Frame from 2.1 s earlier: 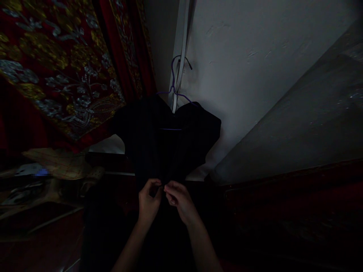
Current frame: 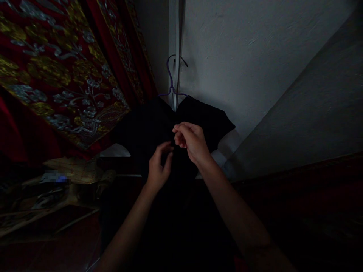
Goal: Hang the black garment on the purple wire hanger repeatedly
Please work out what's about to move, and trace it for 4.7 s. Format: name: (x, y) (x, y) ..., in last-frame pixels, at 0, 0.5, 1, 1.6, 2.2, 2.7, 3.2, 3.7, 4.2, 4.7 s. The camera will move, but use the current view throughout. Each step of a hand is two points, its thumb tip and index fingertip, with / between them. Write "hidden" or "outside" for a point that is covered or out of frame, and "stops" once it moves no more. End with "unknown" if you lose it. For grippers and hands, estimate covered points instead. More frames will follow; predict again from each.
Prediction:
black garment: (172, 151) (174, 151) (174, 155) (180, 209) (183, 192) (171, 186) (187, 187) (165, 171) (171, 167) (171, 163)
purple wire hanger: (172, 100) (172, 100) (172, 100) (172, 100) (172, 100) (172, 100) (172, 100) (172, 100) (178, 109) (175, 109)
left hand: (172, 156)/(171, 145) (170, 123)/(172, 121) (125, 155)/(130, 159) (190, 180)/(196, 181) (165, 183)/(163, 185) (149, 199)/(151, 191) (161, 207)/(159, 211) (108, 139)/(112, 138) (127, 131)/(128, 136) (143, 109)/(147, 108)
right hand: (175, 125)/(173, 132) (179, 129)/(179, 136) (173, 184)/(173, 190) (196, 161)/(186, 165) (193, 154)/(188, 158) (193, 140)/(180, 135) (204, 142)/(189, 136) (196, 139)/(195, 141) (205, 136)/(201, 140) (213, 130)/(207, 108)

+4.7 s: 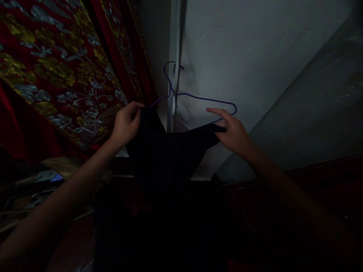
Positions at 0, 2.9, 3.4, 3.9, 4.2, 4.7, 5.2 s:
black garment: (169, 162) (172, 151) (168, 159) (166, 162) (165, 161) (167, 161) (159, 160)
purple wire hanger: (175, 110) (199, 102) (179, 110) stops
left hand: (144, 110)/(148, 109) (130, 141)/(145, 143) (156, 171)/(150, 165) (166, 188)/(164, 184) (164, 187)/(162, 184) (172, 192)/(169, 188) (129, 179)/(121, 178)
right hand: (210, 132)/(205, 111) (205, 132)/(222, 106) (192, 153)/(199, 139) (177, 176)/(173, 178) (174, 176)/(173, 181) (177, 181)/(175, 183) (177, 183)/(177, 191)

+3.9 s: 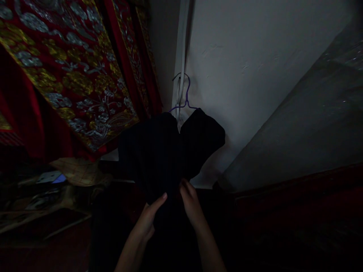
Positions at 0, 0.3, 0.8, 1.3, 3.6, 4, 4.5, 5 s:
black garment: (168, 166) (167, 166) (170, 165) (161, 164) (175, 161) (178, 191) (170, 202) (168, 173)
left hand: (167, 192)/(166, 189) (166, 191)/(163, 188) (173, 196)/(171, 192) (131, 182)/(124, 181) unknown
right hand: (178, 180)/(175, 182) (176, 180)/(175, 185) (179, 186)/(176, 188) (179, 187)/(178, 195) (178, 172)/(176, 179) (183, 180)/(183, 178) (174, 191)/(163, 186) (180, 138)/(181, 140)

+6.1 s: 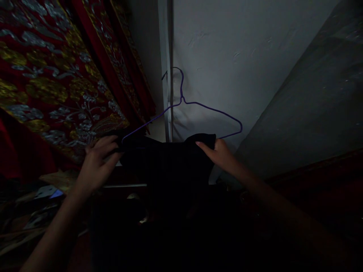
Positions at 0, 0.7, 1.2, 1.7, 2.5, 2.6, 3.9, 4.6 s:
black garment: (170, 174) (178, 166) (191, 170) (181, 162) (159, 188) (161, 192) (176, 163) (171, 163)
purple wire hanger: (183, 121) (179, 117) (176, 118) (177, 114) (147, 158) (144, 173) (165, 116) (165, 116)
left hand: (122, 150)/(123, 152) (137, 130)/(143, 126) (140, 124)/(146, 113) (131, 127)/(137, 123) (149, 158)/(158, 157) (150, 176)/(154, 177) (165, 182)/(165, 183) (177, 187)/(179, 182)
right hand: (197, 142)/(197, 146) (213, 130)/(220, 116) unknown

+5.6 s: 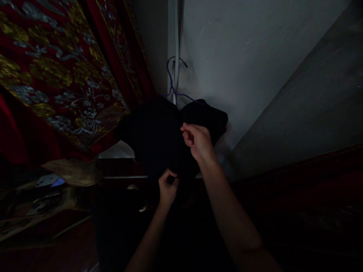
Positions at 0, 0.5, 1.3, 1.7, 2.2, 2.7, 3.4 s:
black garment: (171, 151) (175, 150) (177, 153) (171, 173) (172, 196) (182, 164) (177, 161)
left hand: (178, 179)/(177, 179) (173, 137)/(175, 128) (122, 148)/(124, 151) (147, 161)/(148, 161) (166, 168)/(169, 165) (151, 169)/(150, 172) (136, 146)/(129, 152)
right hand: (181, 124)/(181, 132) (184, 115)/(182, 125) (172, 168)/(173, 179) (181, 171)/(181, 177) (174, 176)/(166, 176) (190, 116)/(183, 116) (199, 125)/(207, 133)

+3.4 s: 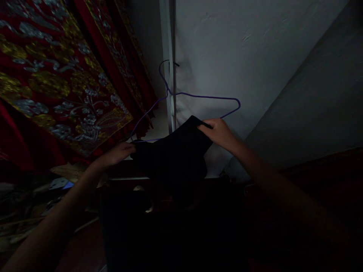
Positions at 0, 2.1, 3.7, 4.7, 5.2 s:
black garment: (177, 162) (179, 151) (171, 141) (162, 156) (163, 156)
purple wire hanger: (175, 112) (170, 105) (183, 92) (178, 107) (178, 107)
left hand: (137, 148)/(130, 155) (135, 113)/(138, 117) (134, 149)/(146, 145) (165, 195)/(161, 186) (163, 191)/(158, 182)
right hand: (198, 125)/(207, 133) (263, 93)/(219, 103) (200, 118)/(210, 92) (179, 176)/(181, 174) (180, 178)/(180, 184)

